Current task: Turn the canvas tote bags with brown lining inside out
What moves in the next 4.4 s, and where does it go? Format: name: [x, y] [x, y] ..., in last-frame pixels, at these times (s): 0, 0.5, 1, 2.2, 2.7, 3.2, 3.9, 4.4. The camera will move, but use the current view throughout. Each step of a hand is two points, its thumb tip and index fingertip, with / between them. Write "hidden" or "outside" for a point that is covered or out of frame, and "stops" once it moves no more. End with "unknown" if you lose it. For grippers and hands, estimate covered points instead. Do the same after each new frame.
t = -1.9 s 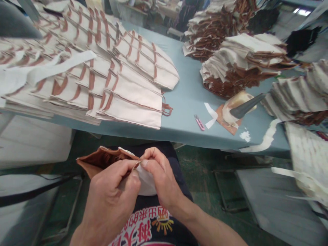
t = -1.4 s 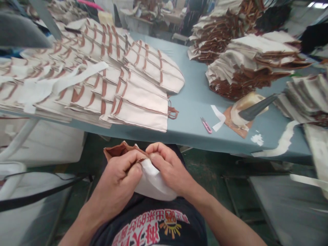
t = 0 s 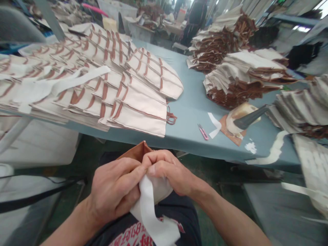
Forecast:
canvas tote bag with brown lining: [149, 186] [155, 188] [152, 188] [166, 196] [143, 196] [156, 186] [165, 201] [164, 191]
left hand: [135, 178]/[152, 173] [143, 179]/[136, 197] [145, 155]/[142, 175] [161, 169]/[138, 187] unknown
right hand: [147, 176]/[151, 177] [163, 189]/[162, 194] [152, 179]/[158, 181] [164, 172]/[165, 184] [162, 160]/[157, 171] [173, 168]/[178, 179] [170, 172]/[173, 178] [168, 170]/[166, 172]

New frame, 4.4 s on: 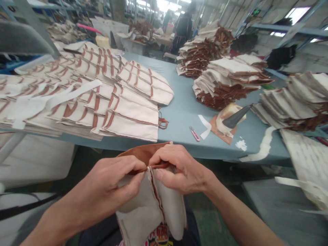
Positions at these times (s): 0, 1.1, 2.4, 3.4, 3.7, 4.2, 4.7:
canvas tote bag with brown lining: [150, 193] [144, 195] [143, 197] [142, 198] [139, 199] [137, 196] [135, 194]
left hand: [138, 170]/[144, 181] [133, 163]/[134, 173] [139, 173]/[138, 188] [136, 171]/[127, 194] [139, 179]/[131, 194] [134, 179]/[136, 191] [135, 175]/[125, 193]
right hand: [154, 172]/[153, 175] [148, 168]/[149, 174] [140, 181]/[148, 179] [141, 179]/[151, 178] [138, 184]/[146, 180] [143, 177]/[142, 183] [141, 173]/[146, 183]

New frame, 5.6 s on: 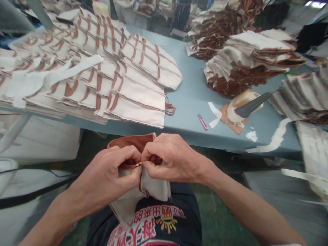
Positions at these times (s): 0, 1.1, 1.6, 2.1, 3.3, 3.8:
canvas tote bag with brown lining: [138, 180] [144, 187] [147, 191] [146, 189] [143, 182] [139, 192]
left hand: [133, 164]/[133, 173] [128, 158]/[134, 166] unknown
right hand: [146, 159]/[147, 165] [146, 165]/[149, 166] [148, 174]/[147, 173] [146, 169]/[146, 169] [152, 163]/[152, 170] [131, 169]/[153, 175]

